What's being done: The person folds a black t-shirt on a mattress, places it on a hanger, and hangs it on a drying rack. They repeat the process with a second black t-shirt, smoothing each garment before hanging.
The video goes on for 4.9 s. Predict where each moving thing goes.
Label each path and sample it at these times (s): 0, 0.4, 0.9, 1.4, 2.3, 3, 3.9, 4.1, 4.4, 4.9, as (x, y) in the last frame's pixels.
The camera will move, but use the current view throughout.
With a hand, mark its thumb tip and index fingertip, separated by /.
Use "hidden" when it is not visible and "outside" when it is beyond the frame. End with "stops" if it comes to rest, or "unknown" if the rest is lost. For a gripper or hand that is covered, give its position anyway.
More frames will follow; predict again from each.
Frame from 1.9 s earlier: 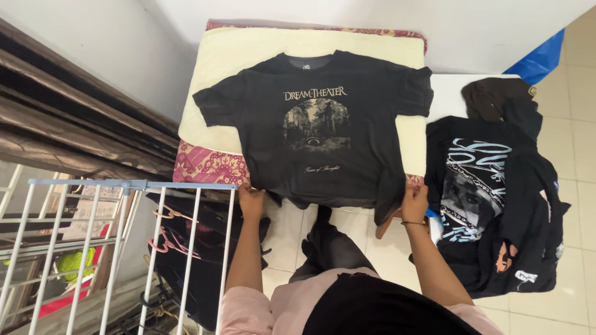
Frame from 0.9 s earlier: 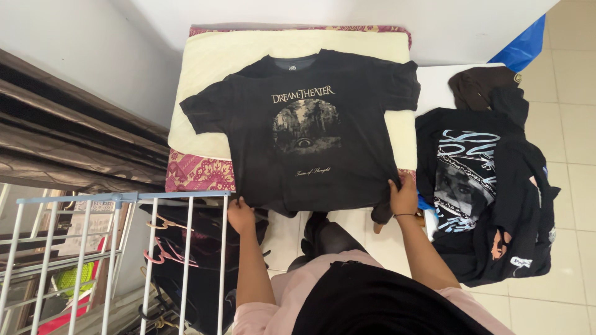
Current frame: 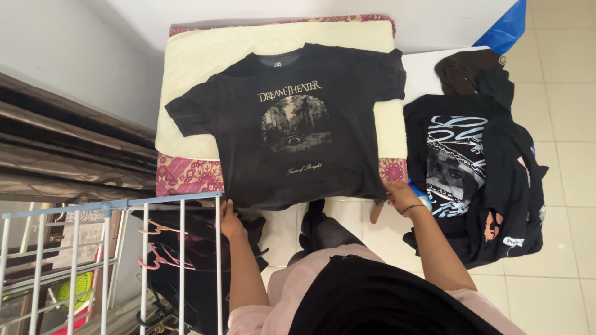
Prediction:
black Dream Theater t-shirt: (296, 128) (295, 128) (294, 128) (297, 128) (292, 120) (297, 120) (293, 101) (295, 110) (287, 87) (285, 78)
left hand: (229, 198)/(226, 197) (228, 197)/(224, 197) (235, 197)/(230, 195) (237, 181)/(230, 180) (227, 171)/(220, 174) (226, 165)/(225, 168) (221, 68)/(206, 59) (226, 80)/(211, 76) (206, 50)/(199, 48) (222, 71)/(197, 59)
right hand: (378, 175)/(375, 182) (381, 174)/(388, 176) (382, 169)/(389, 164) (379, 144)/(380, 145) (381, 125)/(385, 131) (391, 152)/(397, 144) (342, 40)/(349, 21) (336, 41)/(343, 31) outside (347, 28)/(356, 9)

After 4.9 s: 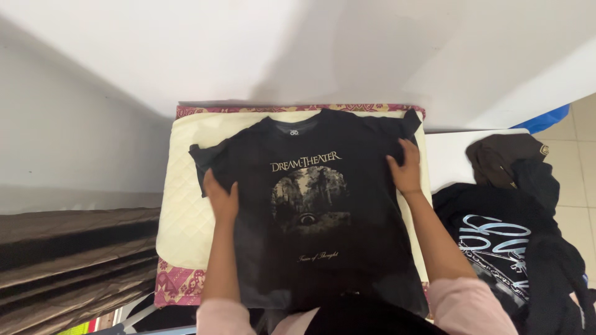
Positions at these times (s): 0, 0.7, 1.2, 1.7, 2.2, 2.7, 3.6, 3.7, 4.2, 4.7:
black Dream Theater t-shirt: (309, 205) (307, 202) (307, 208) (314, 213) (314, 221) (313, 231) stops
left hand: (236, 184)/(208, 170) (214, 210)/(206, 211) (183, 196)/(178, 201) (219, 235)/(210, 239) (241, 276)/(226, 279) (250, 310)/(234, 288) (233, 313)/(227, 301) (231, 311)/(226, 301) (242, 312)/(229, 305) (235, 295)/(229, 296)
right hand: (389, 156)/(403, 137) (429, 148)/(440, 151) (427, 168)/(433, 159) (403, 231)/(413, 231) (403, 263)/(414, 259) (409, 303)/(416, 293) outside/(433, 326) outside/(435, 331) outside (413, 291)/(424, 295)

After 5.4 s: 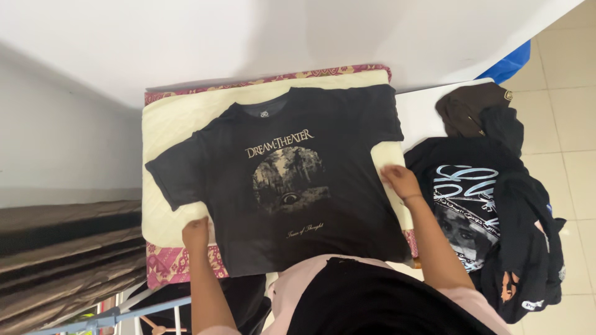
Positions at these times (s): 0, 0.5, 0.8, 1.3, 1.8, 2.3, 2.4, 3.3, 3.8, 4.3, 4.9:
black Dream Theater t-shirt: (291, 183) (285, 177) (288, 173) (290, 173) (289, 173) (290, 168) (289, 175) (287, 179) (293, 179) stops
left hand: (207, 213)/(207, 218) (195, 184)/(197, 190) (183, 181)/(193, 190) (185, 189)/(190, 195) (226, 121)/(217, 114) (233, 115)/(209, 106) (223, 126)/(198, 119) (249, 211)/(227, 201) (261, 217)/(237, 205) (271, 237)/(244, 224) (277, 242)/(247, 223)
right hand: (380, 168)/(382, 169) (373, 131)/(373, 137) (386, 124)/(386, 135) (401, 119)/(410, 122) (388, 77)/(400, 69) (402, 88)/(405, 87) (409, 93)/(411, 91) (369, 167)/(378, 161) (369, 179)/(379, 174) (376, 173)/(383, 171) (372, 194)/(384, 181)

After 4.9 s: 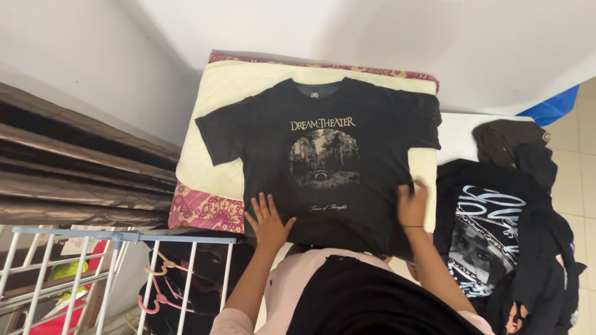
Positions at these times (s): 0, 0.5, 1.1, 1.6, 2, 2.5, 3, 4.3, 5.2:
left hand: (296, 218)/(270, 195) (299, 234)/(271, 197) (291, 232)/(268, 199) (260, 287)/(232, 275) outside outside outside outside outside
right hand: (400, 186)/(414, 175) (378, 188)/(389, 170) (381, 183)/(395, 167) (340, 214)/(345, 193) (330, 218)/(336, 192) (330, 221)/(337, 193) (327, 227)/(335, 197) (327, 232)/(337, 200) (331, 229)/(340, 197)

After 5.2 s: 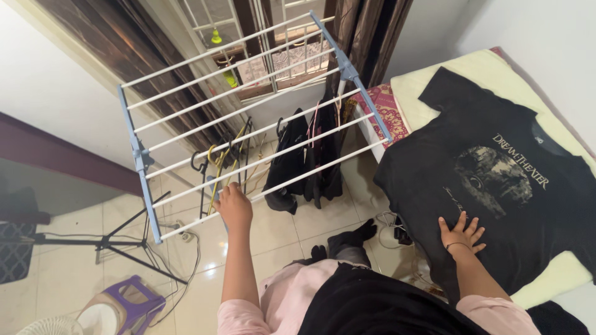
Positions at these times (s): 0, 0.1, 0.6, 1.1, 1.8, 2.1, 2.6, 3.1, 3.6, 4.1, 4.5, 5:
black Dream Theater t-shirt: (492, 183) (492, 183) (492, 183) (492, 183) (492, 183) (492, 183) (492, 183) (492, 183) (492, 183) (492, 183) (490, 151) (487, 158)
golden wire hanger: (250, 169) (246, 177) (241, 192) (265, 173) (435, 168) (471, 165) (500, 168) (505, 165) (524, 153) (588, 131) outside (586, 122)
left hand: (242, 194)/(237, 188) (231, 198)/(231, 192) (207, 212)/(211, 206) (217, 186)/(219, 181) (382, 143)/(385, 143) (434, 130)/(437, 131) (470, 124)/(470, 126) (471, 133)/(463, 127) (483, 125)/(474, 121) (540, 96)/(545, 96) (540, 93)/(551, 92) (527, 89)/(538, 83)
right hand: (437, 212)/(466, 205) (437, 212)/(466, 205) (437, 212)/(465, 205) (436, 214)/(465, 206) (494, 225)/(480, 217) (519, 217)/(507, 206) (529, 216)/(534, 215) (542, 207)/(527, 205) (566, 196)/(574, 195) outside outside outside

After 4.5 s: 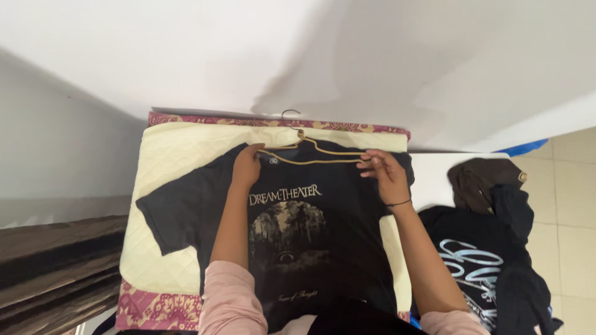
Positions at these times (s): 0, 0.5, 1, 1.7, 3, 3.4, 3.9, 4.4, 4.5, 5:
black Dream Theater t-shirt: (287, 238) (293, 237) (291, 236) (287, 245) (296, 285) (296, 294) (302, 284) stops
golden wire hanger: (307, 153) (307, 153) (308, 158) (293, 191) (279, 267) (283, 282) (292, 311) (276, 283) (278, 283) (286, 269)
left hand: (256, 156)/(262, 145) (247, 153)/(247, 140) (236, 150)/(237, 145) (252, 197)/(256, 190) (252, 275)/(250, 265) (257, 295)/(256, 286) (269, 314)/(270, 306) (251, 317)/(252, 309) (256, 316)/(258, 308) (257, 301)/(258, 293)
right hand: (375, 159)/(368, 152) (369, 154)/(363, 149) (370, 161)/(363, 157) (362, 177)/(357, 177) (363, 261)/(360, 263) (371, 245)/(354, 233) (292, 266)/(305, 247) (340, 234)/(336, 234) (348, 229)/(345, 229) (366, 222)/(363, 224)

